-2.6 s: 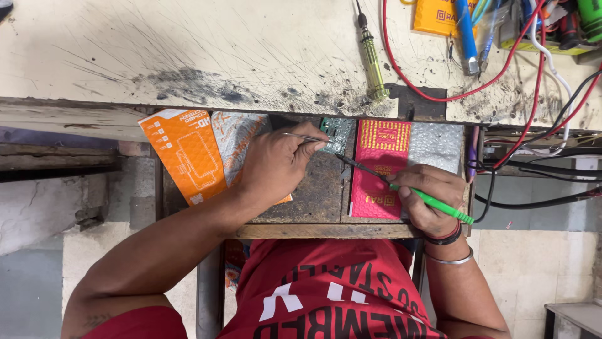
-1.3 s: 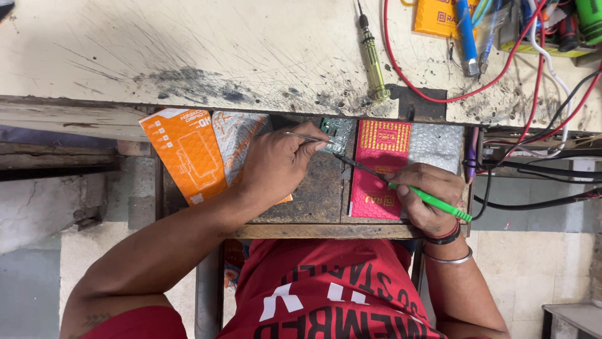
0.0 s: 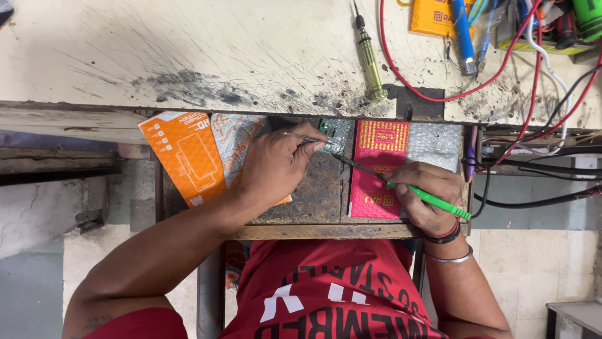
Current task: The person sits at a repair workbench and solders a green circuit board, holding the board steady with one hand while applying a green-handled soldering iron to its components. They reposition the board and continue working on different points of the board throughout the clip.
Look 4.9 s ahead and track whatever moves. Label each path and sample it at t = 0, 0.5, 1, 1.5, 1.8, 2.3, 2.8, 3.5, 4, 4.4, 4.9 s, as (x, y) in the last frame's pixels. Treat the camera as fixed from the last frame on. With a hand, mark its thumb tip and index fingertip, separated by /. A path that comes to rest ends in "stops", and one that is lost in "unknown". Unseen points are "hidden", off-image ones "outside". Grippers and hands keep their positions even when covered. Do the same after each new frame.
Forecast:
right hand: (402, 184)/(393, 178) (402, 182)/(393, 176) (401, 180)/(393, 176) (390, 178)/(384, 174) (391, 179)/(386, 174) (393, 179)/(388, 173) (394, 177)/(388, 172) (399, 174)/(392, 170) stops

